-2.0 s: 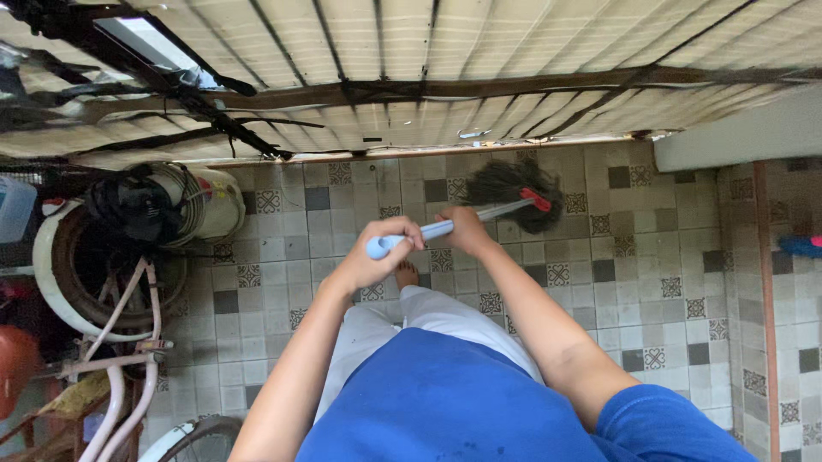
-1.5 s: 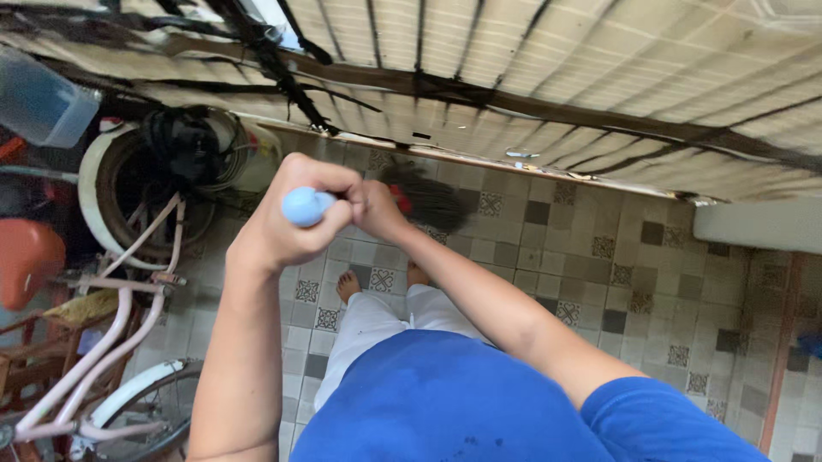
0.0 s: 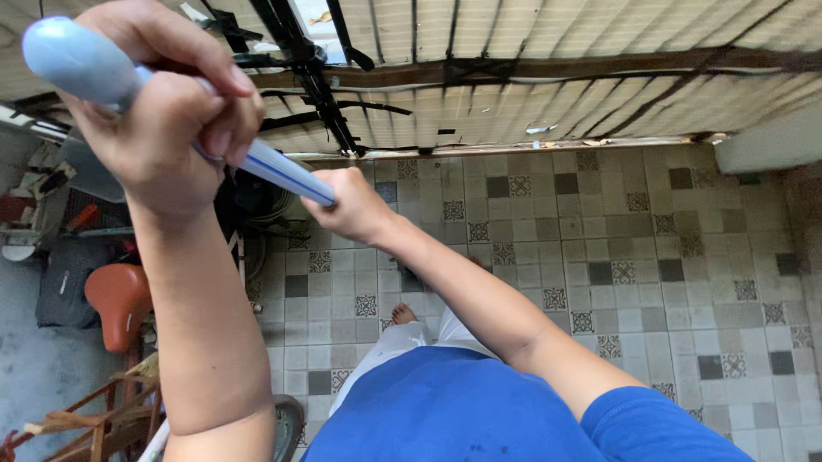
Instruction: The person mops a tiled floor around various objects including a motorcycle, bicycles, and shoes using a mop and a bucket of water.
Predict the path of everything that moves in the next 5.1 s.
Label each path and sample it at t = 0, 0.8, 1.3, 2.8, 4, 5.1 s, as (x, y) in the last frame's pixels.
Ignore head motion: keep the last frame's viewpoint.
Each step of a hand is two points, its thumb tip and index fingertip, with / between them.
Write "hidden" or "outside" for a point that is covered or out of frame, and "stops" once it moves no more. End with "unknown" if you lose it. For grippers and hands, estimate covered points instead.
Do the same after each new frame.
string mop with light blue handle: (298, 180) (417, 249) (428, 242) (407, 226) (417, 222) (563, 178)
left hand: (197, 77)/(218, 86) (413, 303)/(433, 304) (428, 298)/(443, 297) (391, 242)/(407, 241) (401, 234)/(417, 230) (574, 187)/(586, 187)
right hand: (305, 199)/(312, 202) (401, 234)/(413, 243) (412, 230)/(425, 235) (393, 223)/(407, 226) (401, 235)/(411, 225) (537, 186)/(547, 190)

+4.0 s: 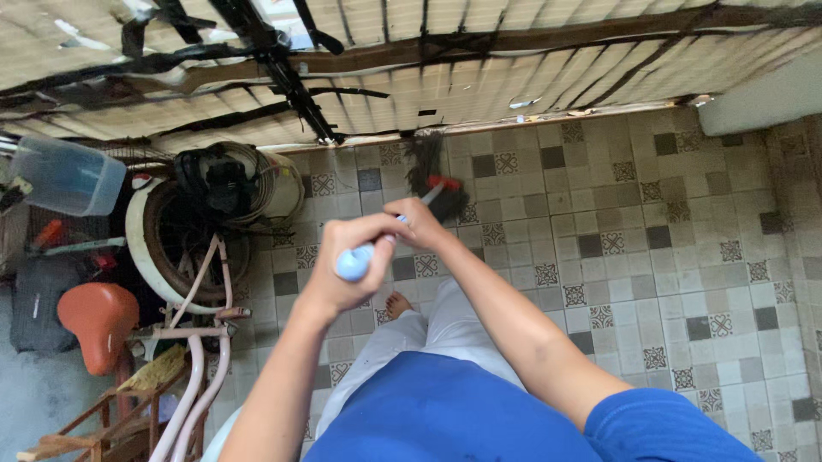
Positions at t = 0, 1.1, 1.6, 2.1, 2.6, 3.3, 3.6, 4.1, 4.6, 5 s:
string mop with light blue handle: (402, 221) (552, 159) (516, 130) (387, 134) (492, 137) (444, 162) (384, 195) (485, 226) (395, 260) (284, 306)
left hand: (386, 243)/(403, 237) (567, 172)/(580, 172) (529, 120)/(538, 119) (450, 134)/(450, 135) (515, 121)/(508, 134) (463, 141)/(470, 144) (459, 206)/(460, 200) (489, 259)/(497, 260) (364, 294)/(370, 296) (315, 353)/(319, 350)
right hand: (386, 232)/(397, 221) (525, 166)/(536, 170) (490, 151)/(496, 149) (353, 155)/(371, 160) (466, 163)/(470, 157) (412, 189)/(422, 185) (359, 207)/(362, 198) (461, 220)/(473, 230) (392, 250)/(402, 252) (267, 300)/(292, 297)

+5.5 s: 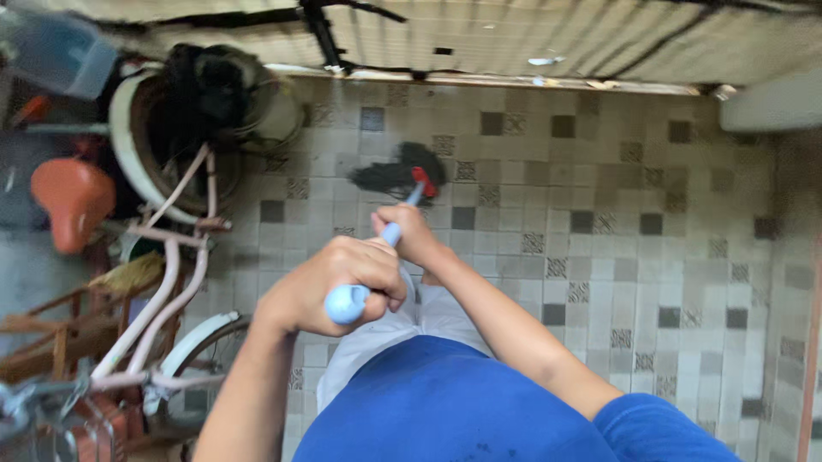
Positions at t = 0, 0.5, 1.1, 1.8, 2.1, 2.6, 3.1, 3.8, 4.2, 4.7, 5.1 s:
string mop with light blue handle: (392, 234) (477, 252) (239, 288) (344, 292) (438, 281) (314, 274) (241, 284) (441, 316) (306, 332) (284, 345) (388, 433)
left hand: (394, 305)/(386, 303) (475, 291)/(472, 277) (248, 331)/(250, 335) (304, 375)/(312, 373) (413, 321)/(422, 323) (249, 366)/(272, 358) (296, 375)/(316, 364) (406, 372)/(420, 374) (250, 406)/(262, 409) (323, 415)/(335, 409) outside
right hand: (375, 220)/(388, 230) (460, 237)/(473, 240) (230, 278)/(254, 278) (342, 270)/(355, 278) (438, 255)/(446, 264) (278, 274)/(298, 275) (259, 281)/(268, 279) (438, 288)/(446, 295) (301, 301)/(318, 305) (270, 328)/(274, 318) (359, 383)/(377, 388)

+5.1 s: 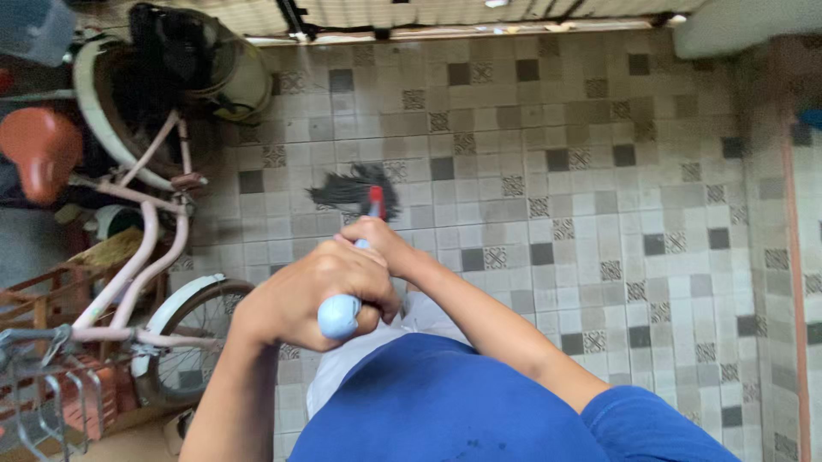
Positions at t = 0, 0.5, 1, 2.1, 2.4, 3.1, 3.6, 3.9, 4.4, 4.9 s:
string mop with light blue handle: (363, 243) (467, 266) (224, 331) (389, 315) (380, 320) (193, 337) (416, 363) (466, 336) (386, 364) (449, 358)
left hand: (369, 316)/(381, 315) (448, 306)/(457, 307) (183, 414)/(187, 413) (352, 386)/(361, 394) (339, 385)/(348, 383) (240, 428)/(253, 417) outside/(415, 461) (454, 410)/(469, 407) outside outside
right hand: (338, 241)/(358, 251) (457, 251)/(469, 258) (225, 313)/(251, 310) (390, 286)/(403, 294) (387, 293)/(397, 298) (214, 320)/(226, 316) (398, 321)/(409, 330) (452, 305)/(461, 308) (347, 368)/(355, 362) (405, 355)/(409, 357)

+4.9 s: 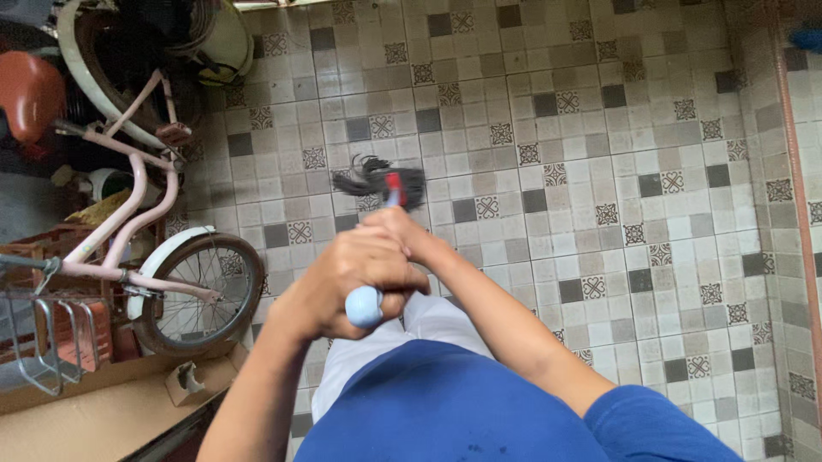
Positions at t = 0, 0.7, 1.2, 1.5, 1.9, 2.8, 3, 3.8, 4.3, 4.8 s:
string mop with light blue handle: (393, 200) (316, 244) (192, 292) (203, 279) (367, 294) (171, 327) (165, 346) (425, 348) (282, 435) (297, 444)
left hand: (399, 294)/(413, 288) (260, 285)/(271, 284) (218, 336)/(220, 329) (196, 396)/(196, 383) (325, 355)/(336, 358) (187, 420)/(188, 410) (210, 436)/(220, 424) (390, 422)/(397, 423) outside outside
right hand: (366, 235)/(371, 239) (325, 233)/(335, 235) (188, 292)/(211, 287) (218, 289)/(242, 289) (375, 272)/(382, 275) (197, 325)/(211, 322) (199, 334)/(207, 324) (429, 323)/(436, 322) (282, 392)/(296, 387) (282, 419)/(291, 403)

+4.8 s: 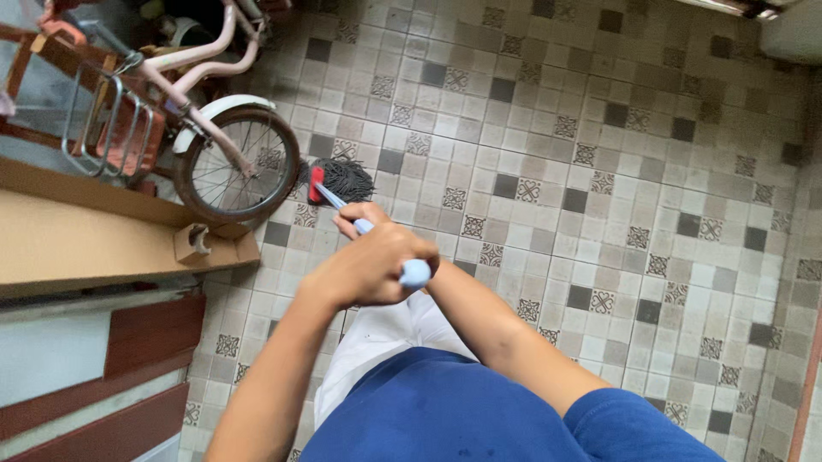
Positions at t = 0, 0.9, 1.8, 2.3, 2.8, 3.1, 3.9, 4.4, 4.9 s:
string mop with light blue handle: (362, 226) (409, 279) (282, 288) (462, 357) (342, 355) (294, 364) (454, 384) (257, 415) (212, 404)
left hand: (412, 280)/(428, 269) (361, 314)/(370, 315) (247, 415)/(269, 402) (429, 418)/(444, 421) outside (338, 436)/(350, 426) (419, 451)/(432, 451) outside outside
right hand: (339, 222)/(350, 214) (414, 264)/(419, 267) (282, 303)/(276, 287) (461, 331)/(468, 333) (316, 347)/(322, 338) (273, 347)/(282, 334) (453, 353)/(459, 355) (268, 367)/(282, 370) (221, 393)/(228, 394)

